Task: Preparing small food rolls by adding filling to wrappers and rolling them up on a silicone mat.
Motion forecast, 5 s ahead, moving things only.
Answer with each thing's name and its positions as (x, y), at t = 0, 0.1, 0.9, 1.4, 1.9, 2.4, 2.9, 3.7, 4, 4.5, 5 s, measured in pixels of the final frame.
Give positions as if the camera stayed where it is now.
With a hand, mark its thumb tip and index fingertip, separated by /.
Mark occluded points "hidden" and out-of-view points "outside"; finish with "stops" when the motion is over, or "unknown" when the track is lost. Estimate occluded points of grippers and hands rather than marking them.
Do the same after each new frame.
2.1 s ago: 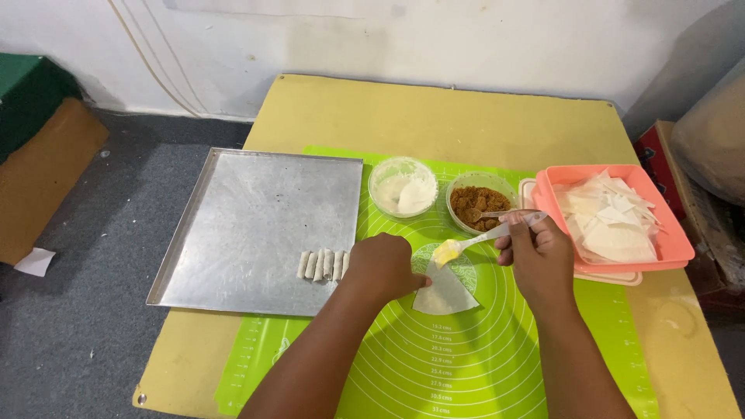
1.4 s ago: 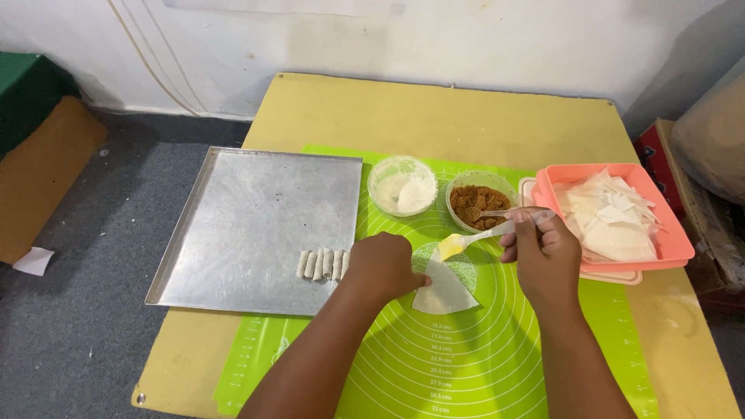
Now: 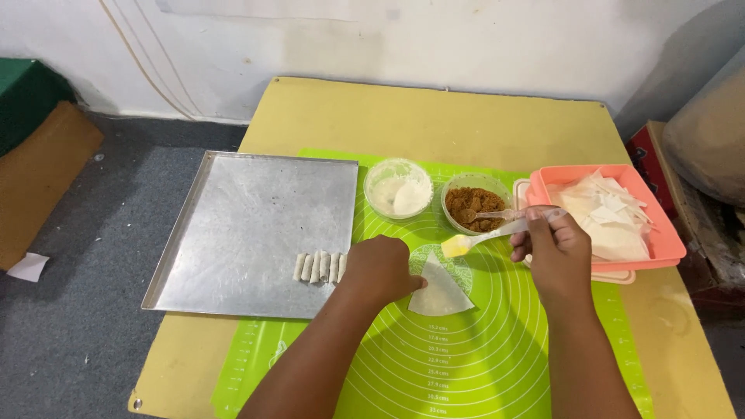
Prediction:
pastry brush with yellow head: (496, 233) (496, 229) (431, 181) (435, 173) stops
small clear plastic spoon: (490, 214) (490, 214) (488, 216) (487, 217) (491, 225) (492, 225) (485, 227) (479, 209) (476, 211) (475, 209) (493, 210)
clear bowl of brown filling: (475, 205) (475, 205) (475, 205) (475, 205) (475, 205) (475, 205) (490, 211) (490, 207) (489, 206) (488, 205) (480, 207)
left hand: (425, 280)/(401, 271) (424, 277)/(401, 271) (386, 215)/(365, 191) (414, 221)/(402, 191) (450, 254)/(456, 226) (459, 265)/(459, 235) (463, 273)/(469, 240) (464, 275)/(468, 238) (464, 277)/(468, 240) (464, 276)/(468, 239) (467, 281)/(473, 243)
right hand: (537, 213)/(521, 216) (544, 210)/(530, 211) (465, 165)/(451, 165) (508, 207)/(511, 201) (513, 217)/(515, 221) (507, 217)/(518, 228) (510, 222)/(516, 232) (497, 206)/(492, 219) (493, 209)/(486, 221) (489, 209)/(487, 229) (509, 211)/(510, 233)

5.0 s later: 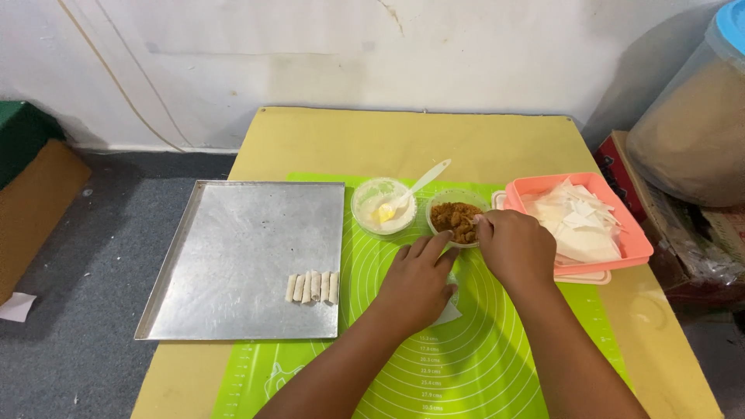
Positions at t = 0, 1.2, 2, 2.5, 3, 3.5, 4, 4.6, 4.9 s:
small clear plastic spoon: (470, 220) (471, 219) (461, 231) stops
left hand: (451, 288)/(454, 252) (445, 278)/(438, 247) stops
right hand: (485, 220)/(487, 240) (489, 214)/(492, 233) (479, 229)/(474, 234) (481, 232)/(475, 248) (473, 232)/(467, 248) (478, 233)/(470, 250) (484, 231)/(473, 246) stops

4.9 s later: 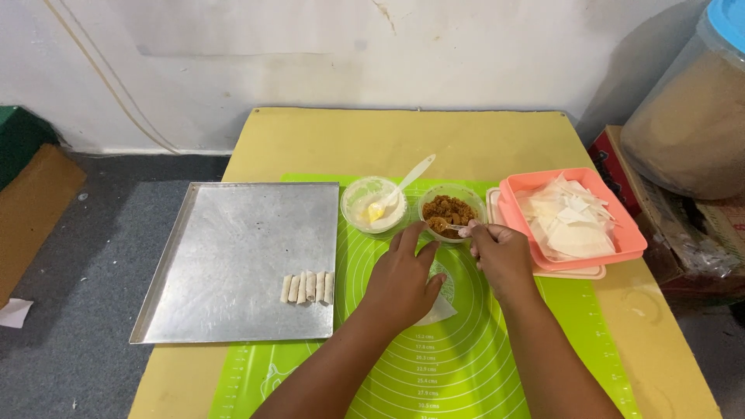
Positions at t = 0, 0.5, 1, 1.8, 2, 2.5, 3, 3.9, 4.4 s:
small clear plastic spoon: (452, 226) (461, 221) (458, 227) (464, 222) (454, 242) (444, 289) (443, 292) (448, 285) (459, 235)
left hand: (441, 278)/(434, 244) (441, 277)/(436, 245) (440, 277)/(436, 247) (426, 263)/(419, 240) (407, 270)/(397, 258) (399, 304)/(384, 292) (401, 308)/(387, 293) (400, 302)/(394, 292) (398, 296)/(394, 285)
right hand: (476, 227)/(464, 238) (484, 223)/(473, 236) (477, 228)/(475, 248) (487, 220)/(477, 232) (480, 233)/(471, 248) (465, 276)/(460, 291) (461, 281)/(453, 288) (468, 275)/(460, 286) (487, 235)/(476, 245)

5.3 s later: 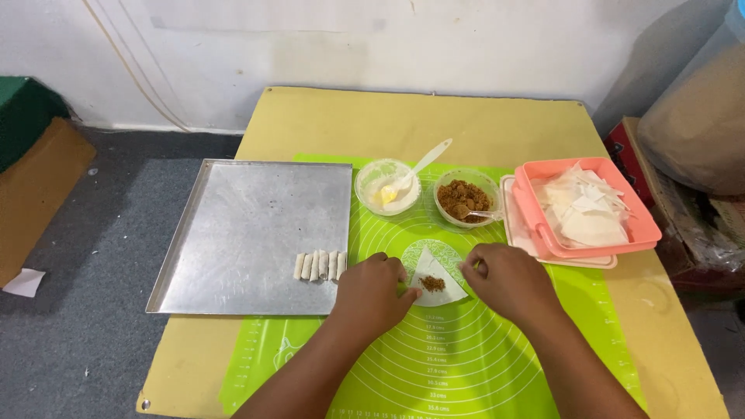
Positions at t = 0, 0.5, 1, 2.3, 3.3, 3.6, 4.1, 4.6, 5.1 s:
left hand: (414, 289)/(399, 281) (414, 289)/(404, 286) (411, 283)/(407, 286) (415, 288)/(417, 257) (412, 279)/(413, 248) (419, 277)/(414, 248) (424, 290)/(423, 263) (422, 292)/(425, 289) (418, 297)/(420, 291)
right hand: (469, 267)/(470, 270) (456, 284)/(457, 283) (452, 284)/(452, 285) (450, 284)/(447, 270) (438, 291)/(431, 285) (436, 294)/(429, 288) (443, 293)/(436, 284) (449, 289)/(439, 285) (443, 300)/(438, 296)

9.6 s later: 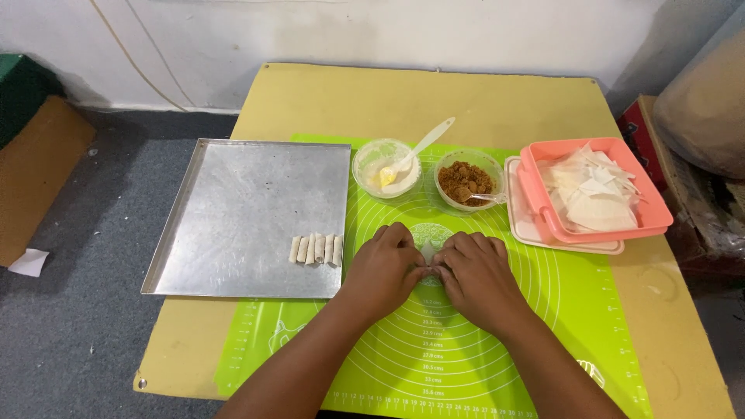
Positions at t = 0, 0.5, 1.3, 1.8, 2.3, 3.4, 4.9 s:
right hand: (441, 269)/(440, 268) (444, 274)/(443, 270) (447, 270)/(446, 266) (445, 270)/(440, 265) (443, 268)/(441, 266) (441, 262)/(441, 256) (445, 258)/(445, 252)

